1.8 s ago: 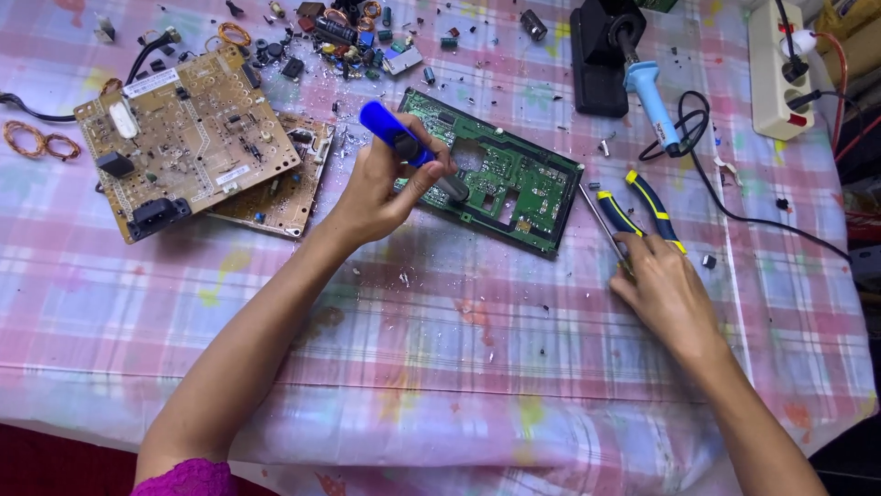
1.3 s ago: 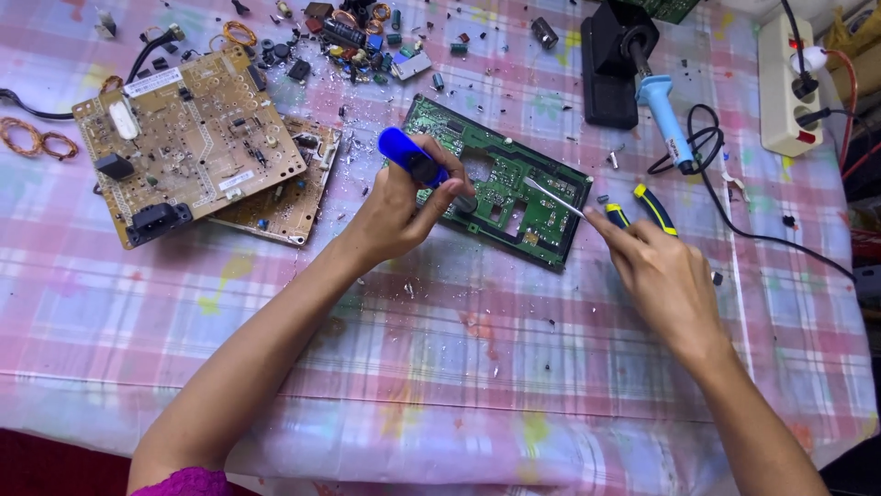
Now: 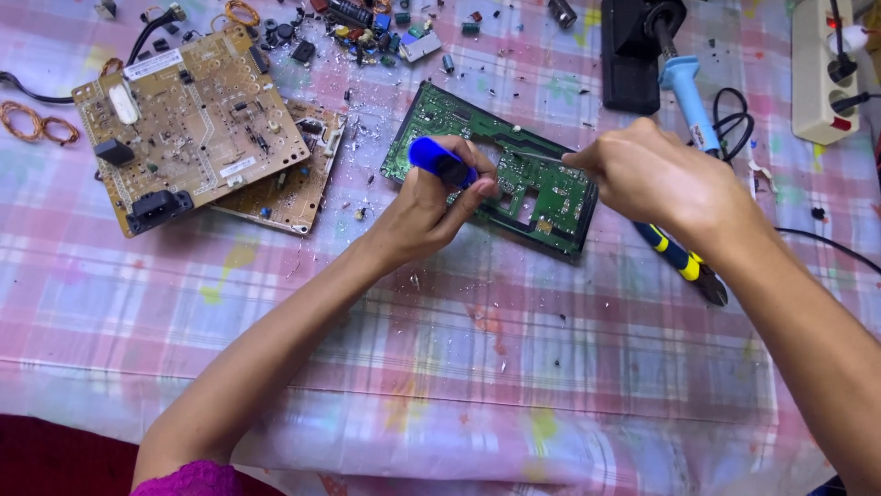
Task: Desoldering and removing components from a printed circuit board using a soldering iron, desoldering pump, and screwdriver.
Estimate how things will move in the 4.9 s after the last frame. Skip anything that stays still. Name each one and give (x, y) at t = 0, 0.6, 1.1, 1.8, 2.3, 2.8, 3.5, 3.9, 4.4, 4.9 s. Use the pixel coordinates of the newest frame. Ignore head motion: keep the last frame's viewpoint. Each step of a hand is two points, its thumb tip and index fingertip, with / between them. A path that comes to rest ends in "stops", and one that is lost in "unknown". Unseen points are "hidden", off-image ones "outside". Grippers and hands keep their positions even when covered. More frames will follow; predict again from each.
blue and silver desoldering pump: (458, 171) (463, 174) (464, 180) (460, 176) (452, 172) (449, 171) (448, 168) (449, 167) (433, 156) (436, 157)
yellow-handled screwdriver: (581, 164) (583, 158) (591, 148) (590, 175) (590, 195) (586, 198) (587, 198) (630, 208) (620, 206) (620, 206)
light blue soldering iron: (680, 76) (680, 76) (680, 76) (680, 76) (680, 76) (680, 76) (680, 76) (680, 76) (694, 74) (680, 145)
left hand: (486, 183)/(475, 163) (490, 188)/(478, 171) (494, 193)/(482, 176) (492, 189)/(480, 169) (487, 184)/(475, 161) (480, 180)/(471, 159) (476, 175)/(467, 155) (478, 174)/(469, 153) (459, 162)/(448, 142) (460, 162)/(447, 145)
right hand: (613, 163)/(570, 163) (610, 163)/(583, 178) (629, 144)/(585, 156) (607, 189)/(568, 183) (598, 206)/(569, 185) (598, 211)/(566, 191) (600, 208)/(574, 187) (631, 220)/(619, 198) (705, 94)/(726, 78) (733, 151)/(727, 157)

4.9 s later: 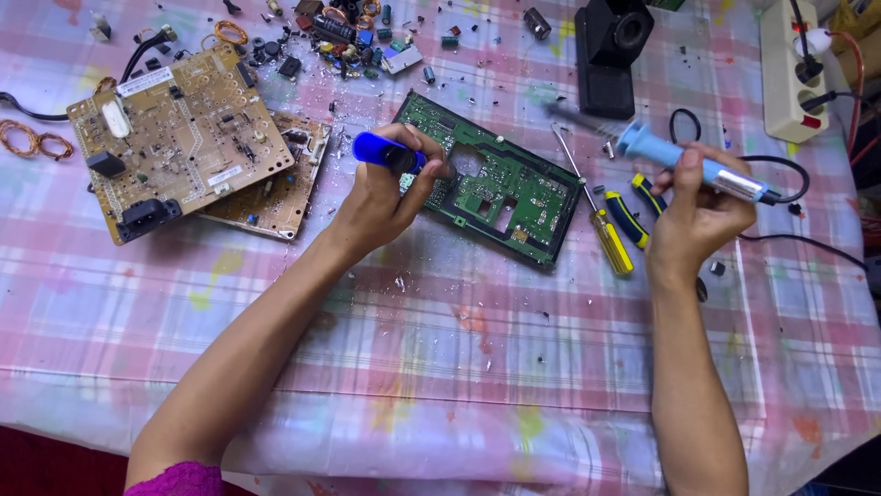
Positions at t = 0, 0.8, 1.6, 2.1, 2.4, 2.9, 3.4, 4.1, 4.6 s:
light blue soldering iron: (644, 145) (615, 168) (614, 164) (614, 165) (609, 170) (606, 173) (605, 173) (601, 168) (610, 161)
right hand: (692, 148)/(688, 154) (670, 153)/(662, 168) (663, 151)/(649, 160) (667, 151)/(657, 160) (663, 156)/(651, 165) (664, 166)/(658, 181) (663, 164)/(658, 179) (657, 154)/(650, 168) (666, 149)/(655, 164)

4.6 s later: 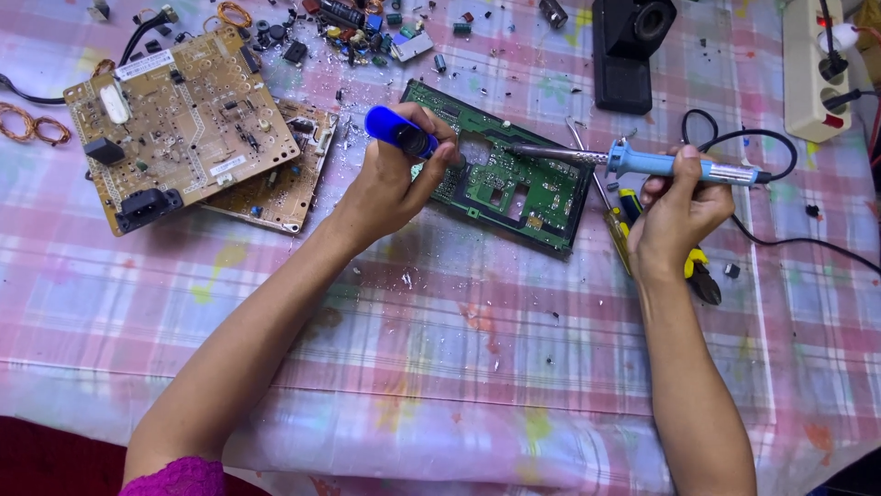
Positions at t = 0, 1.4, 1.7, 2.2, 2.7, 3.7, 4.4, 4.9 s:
blue and silver desoldering pump: (420, 142) (421, 144) (419, 144) (414, 139) (414, 142) (435, 142) (449, 140) (453, 142)
light blue soldering iron: (629, 160) (603, 124) (582, 91) (581, 88) (561, 81) (578, 92) (633, 150) (633, 151)
left hand: (446, 150)/(435, 130) (449, 152)/(438, 131) (445, 148)/(434, 131) (441, 144)/(429, 130) (442, 146)/(427, 130) (457, 162)/(432, 124) (461, 150)/(441, 125) (466, 155)/(449, 128)
right hand: (689, 148)/(676, 163) (648, 82)/(649, 102) (597, 45)/(609, 54) (595, 43)/(615, 51) (567, 49)/(577, 43) (582, 49)/(594, 60) (676, 130)/(671, 137) (678, 126)/(669, 139)

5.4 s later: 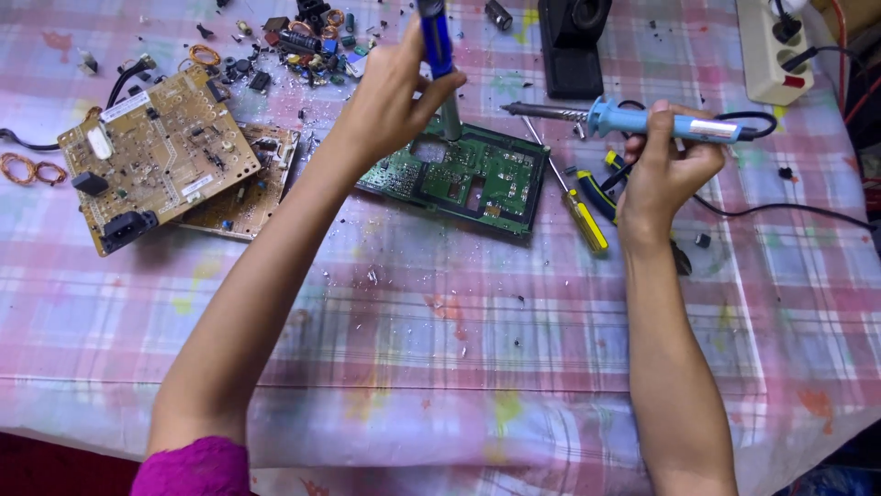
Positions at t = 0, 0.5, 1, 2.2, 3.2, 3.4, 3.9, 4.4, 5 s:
blue and silver desoldering pump: (440, 62) (327, 117) (369, 146) (377, 151) (379, 152) (379, 151) (346, 171) (297, 147) (287, 144)
light blue soldering iron: (614, 118) (589, 129) (577, 132) (591, 131) (592, 133) (592, 133) (598, 131) (644, 112) (645, 113)
green circuit board: (449, 164) (449, 164) (449, 164) (449, 164) (449, 164) (449, 164) (449, 164) (448, 141) (450, 123)
left hand: (463, 72)/(443, 12) (343, 115)/(321, 103) (392, 153)/(368, 133) (399, 164)/(377, 136) (400, 165)/(379, 138) (400, 165)/(379, 138) (384, 195)/(390, 177) (376, 139)/(366, 143) (358, 121)/(343, 122)
right hand: (661, 103)/(658, 118) (637, 108)/(627, 121) (621, 108)/(612, 119) (640, 112)/(630, 127) (642, 114)/(631, 127) (642, 114)/(631, 127) (654, 112)/(635, 125) (704, 112)/(679, 120) (702, 114)/(681, 120)

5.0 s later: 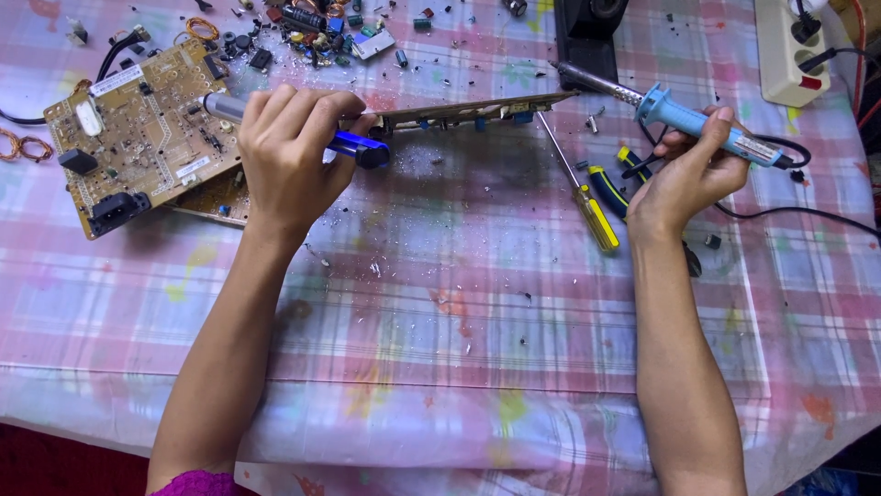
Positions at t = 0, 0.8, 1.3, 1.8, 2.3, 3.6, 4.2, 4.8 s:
blue and silver desoldering pump: (293, 128) (319, 164) (334, 169) (304, 143) (344, 131) (354, 131) (353, 129) (347, 123)
light blue soldering iron: (666, 110) (652, 111) (579, 128) (563, 128) (562, 131) (560, 149) (560, 149) (556, 138)
green circuit board: (465, 113) (440, 134) stops
left hand: (370, 106)/(354, 107) (365, 165)/(358, 177) (376, 173)/(383, 173) (337, 131)/(313, 134) (372, 122)/(352, 122) (389, 130)/(370, 118) (389, 129)/(370, 116) (381, 126)/(367, 117)
right hand: (728, 113)/(704, 118) (716, 110)/(689, 119) (636, 107)/(621, 114) (617, 111)/(605, 121) (603, 120)/(598, 124) (600, 140)/(600, 143) (600, 138)/(598, 142) (593, 128)/(592, 133)

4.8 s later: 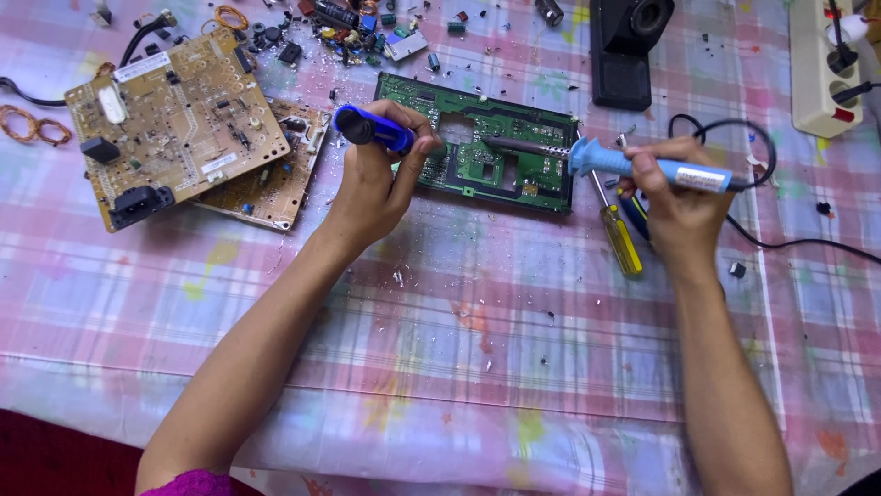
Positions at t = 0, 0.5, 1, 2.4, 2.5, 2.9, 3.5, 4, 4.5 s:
blue and silver desoldering pump: (390, 134) (384, 128) (382, 128) (399, 157) (402, 162) (377, 158) (372, 151) (375, 164) (376, 163)
light blue soldering iron: (596, 158) (558, 73) (540, 61) (557, 63) (585, 81) (611, 143) (680, 135) (656, 139) (605, 152)
left hand: (424, 139)/(411, 129) (418, 136)/(405, 120) (417, 131)/(403, 118) (420, 171)/(425, 168) (426, 180)/(432, 174) (414, 192)/(427, 158) (412, 165)/(411, 158) (403, 184)/(410, 173) (406, 188)/(421, 167)
right hand: (637, 153)/(634, 156) (576, 20)/(596, 27) (546, 25)/(565, 37) (561, 17)/(585, 23) (611, 40)/(616, 45) (657, 128)/(650, 134) (732, 138)/(717, 146) (706, 134)/(698, 144) (650, 142)/(644, 142)

